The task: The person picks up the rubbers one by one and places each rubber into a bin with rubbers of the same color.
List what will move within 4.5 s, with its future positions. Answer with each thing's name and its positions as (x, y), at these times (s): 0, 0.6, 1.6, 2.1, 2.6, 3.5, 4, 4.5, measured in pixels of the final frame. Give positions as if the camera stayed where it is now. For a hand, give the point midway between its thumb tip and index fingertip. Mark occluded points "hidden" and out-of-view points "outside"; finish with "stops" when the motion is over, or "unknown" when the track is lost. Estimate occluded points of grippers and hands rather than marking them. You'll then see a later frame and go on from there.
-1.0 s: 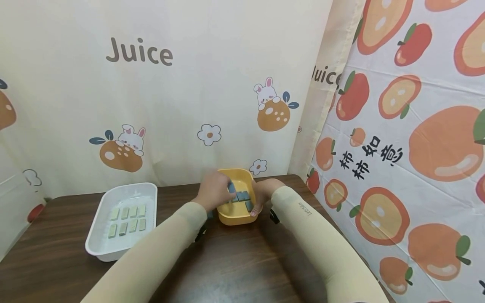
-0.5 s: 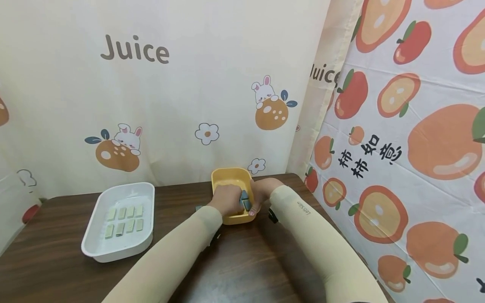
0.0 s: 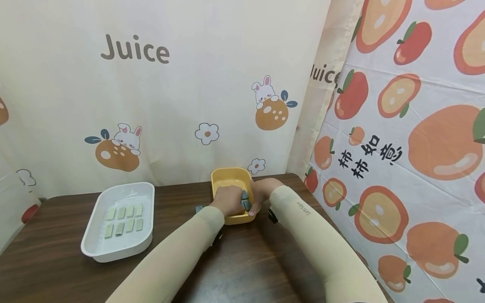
dark gray-blue rubber: (199, 209) hidden (200, 211) (199, 197) (220, 187) (228, 201) (233, 208) (233, 208)
left hand: (240, 209) (228, 191) (198, 217) (196, 201) (221, 189) (232, 211) (233, 204) (206, 193)

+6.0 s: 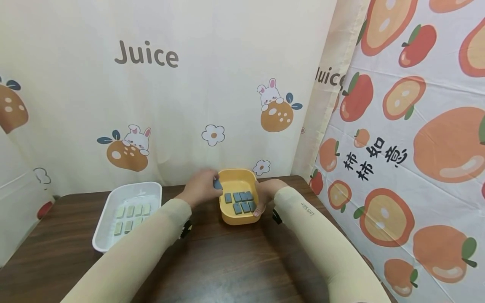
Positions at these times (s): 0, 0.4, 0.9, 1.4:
left hand: (219, 189) (232, 202) (230, 210) (230, 211)

